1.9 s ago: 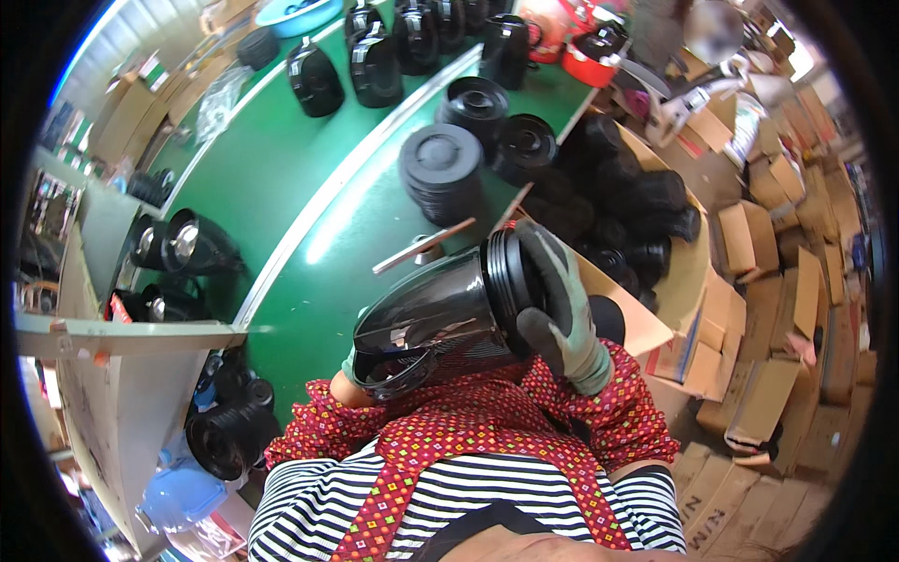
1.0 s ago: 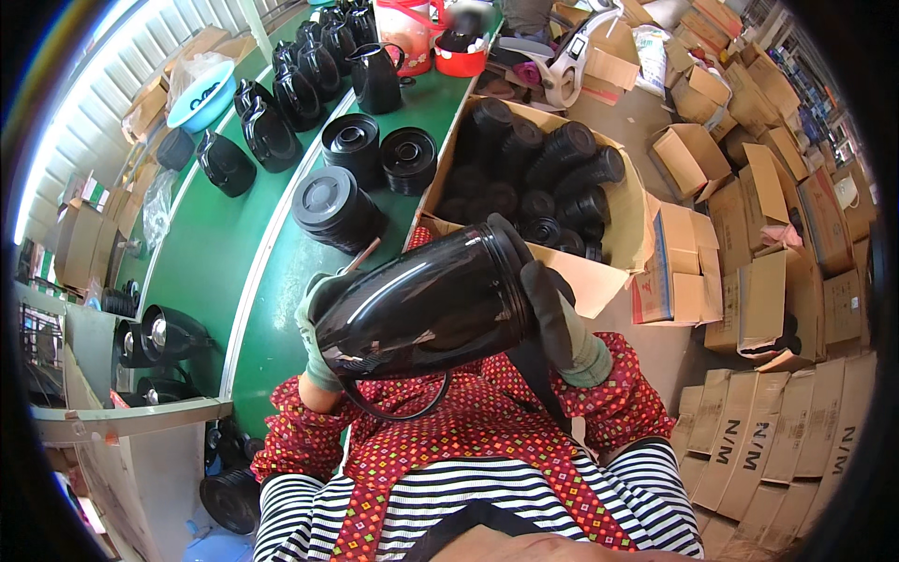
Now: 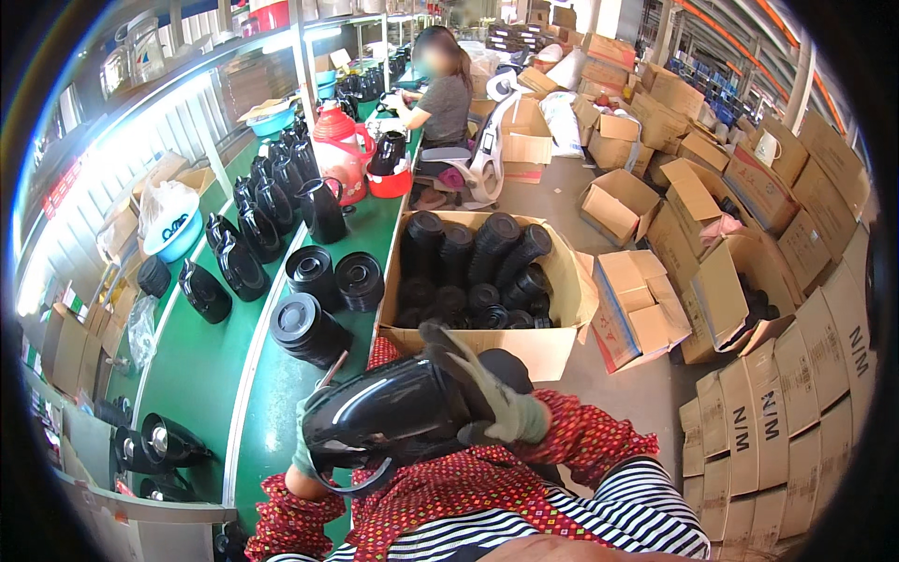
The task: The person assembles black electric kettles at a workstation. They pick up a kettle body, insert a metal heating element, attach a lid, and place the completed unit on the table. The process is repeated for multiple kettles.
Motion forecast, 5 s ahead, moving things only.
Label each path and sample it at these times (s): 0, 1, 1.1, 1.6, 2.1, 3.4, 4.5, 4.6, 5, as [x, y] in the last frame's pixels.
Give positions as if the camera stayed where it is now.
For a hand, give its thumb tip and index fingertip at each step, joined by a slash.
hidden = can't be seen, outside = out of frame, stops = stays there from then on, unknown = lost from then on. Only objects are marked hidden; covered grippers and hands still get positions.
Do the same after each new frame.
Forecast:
black kettle body: [379, 416] [404, 384] [398, 383] [387, 415] [374, 400] [409, 396] [442, 379] stops
metal T-handle wrench: [327, 375] [327, 375] [327, 375] [327, 375] [327, 375] [327, 375] [405, 341] [412, 340] [442, 340]
round black screw-on lid: [452, 393] [484, 362] [481, 357] [447, 390] hidden hidden [442, 363] stops
left hand: [368, 426]/[356, 385] [353, 393]/[350, 358] [358, 395]/[343, 361] [378, 392]/[400, 378] [354, 389]/[342, 360] [423, 439]/[410, 378] [390, 386]/[394, 336] [398, 380]/[403, 330] [434, 329]/[444, 357]
right hand: [459, 406]/[438, 332] [473, 360]/[451, 322] [482, 345]/[452, 317] [445, 434]/[416, 362] [415, 404]/[400, 360] [450, 333]/[437, 330] [427, 340]/[417, 316] [426, 334]/[419, 311] [445, 359]/[435, 347]

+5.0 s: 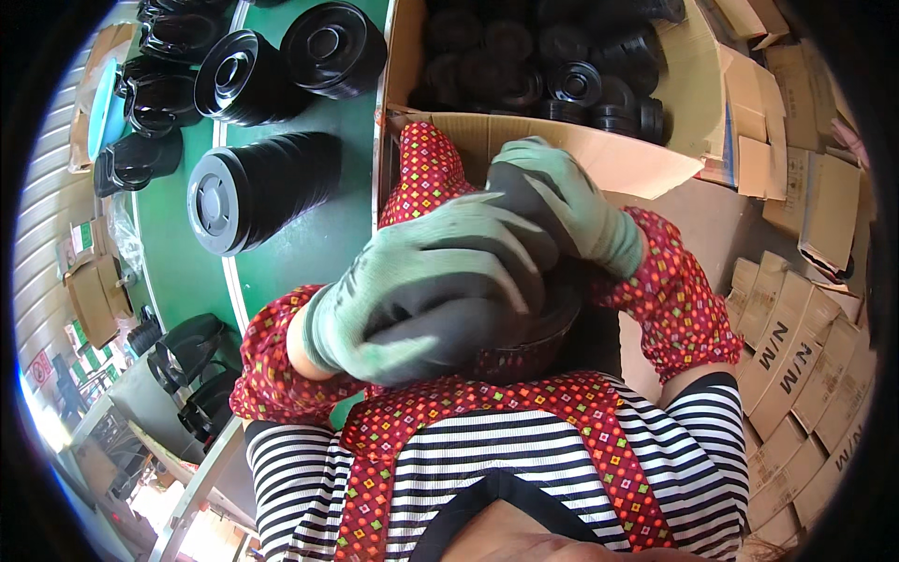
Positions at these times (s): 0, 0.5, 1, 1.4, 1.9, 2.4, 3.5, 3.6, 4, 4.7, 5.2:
black kettle body: [527, 351] [527, 351] [527, 351] [527, 351] [467, 355] [488, 282] [173, 176] stops
black kettle body: [188, 350] [188, 350] [188, 350] [188, 350] [188, 350] [188, 350] [188, 350] [188, 350] [178, 335] [316, 348] [347, 367]
metal T-handle wrench: [503, 264] [518, 291] [497, 260] [490, 212] [460, 135] [339, 249] [296, 310] stops
round black screw-on lid: [545, 318] [545, 318] [545, 318] [545, 318] [474, 290] [559, 206] hidden hidden hidden hidden hidden
left hand: [479, 346]/[501, 327] [474, 374]/[498, 358] [457, 242]/[463, 154] [463, 180]/[475, 158] [419, 170]/[413, 169] [350, 275]/[312, 255] [196, 199]/[172, 220] [200, 245]/[167, 272] [206, 309]/[186, 320] [277, 336]/[251, 307] [350, 331]/[358, 290]
right hand: [505, 202]/[486, 174] [514, 228]/[504, 190] [505, 218]/[500, 187] [535, 257]/[509, 171] [515, 290]/[497, 196] [589, 179]/[581, 152] [383, 262]/[369, 250] [381, 265]/[367, 253] [361, 271]/[354, 251] [402, 305]/[365, 250] [284, 349]/[250, 291]

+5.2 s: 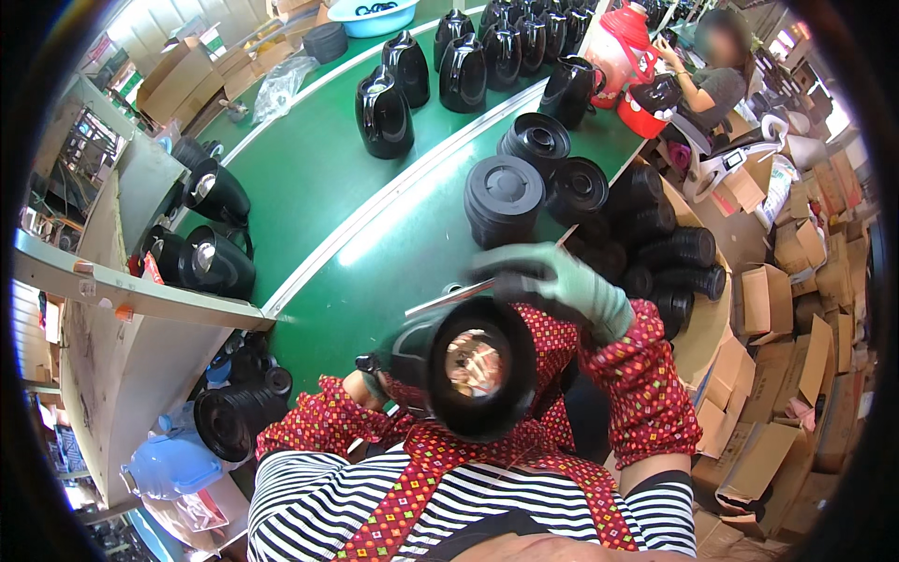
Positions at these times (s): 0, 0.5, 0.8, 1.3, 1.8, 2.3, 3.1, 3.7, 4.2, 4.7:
black kettle body: [457, 365] [430, 323] [476, 338] [557, 357] [584, 354] [599, 384] [610, 420] [614, 400] [577, 352] [574, 353]
round black screw-on lid: [504, 185] [494, 200] [560, 330] [640, 371] [635, 364] [640, 395] [644, 433] [664, 403] [635, 376] hidden
left hand: [455, 347]/[481, 327] [426, 327]/[446, 302] [474, 325]/[507, 314] [511, 339]/[527, 307] [519, 337]/[519, 280] [536, 351]/[553, 301] [548, 346]/[561, 309] [554, 359]/[580, 314] [509, 292]/[526, 284] [542, 335]/[589, 271]
right hand: [493, 305]/[467, 251] [488, 230]/[503, 164] [544, 366]/[564, 277] [632, 394]/[639, 319] [648, 355]/[625, 315] [670, 341]/[610, 319] [642, 387]/[638, 333] [616, 437]/[647, 349] [641, 355]/[628, 318] [554, 397]/[584, 335]

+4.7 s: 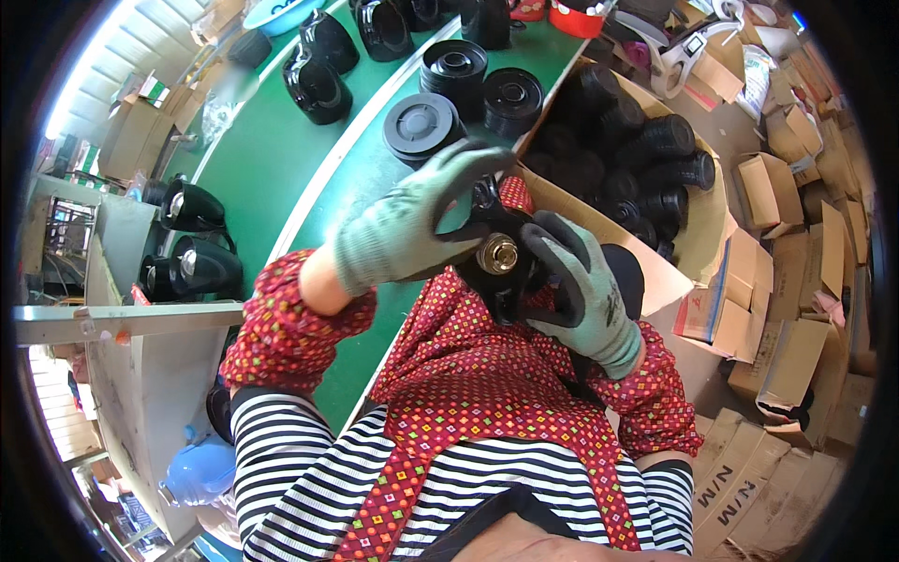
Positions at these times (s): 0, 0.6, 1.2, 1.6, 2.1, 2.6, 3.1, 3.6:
black kettle body: [499, 256] [517, 257] [583, 297] [546, 334] [605, 282] stops
metal T-handle wrench: [411, 237] [411, 237] [411, 237] [413, 231] [549, 200] [593, 248] [602, 271] [598, 242]
round black screw-on lid: hidden hidden [650, 284] [560, 287] [621, 270] stops
left hand: [476, 249]/[502, 165] [498, 315]/[531, 266] [489, 364]/[515, 304] [392, 264]/[394, 212] [506, 228]/[529, 184] [611, 263]/[628, 255] [603, 251]/[592, 267] [594, 246]/[602, 203]
right hand: [519, 316]/[519, 236] [554, 312]/[528, 268] [639, 260]/[640, 243] [531, 270]/[554, 251] [596, 203]/[582, 162] [572, 236]/[572, 209] [590, 251]/[593, 230] [582, 276]/[601, 230]

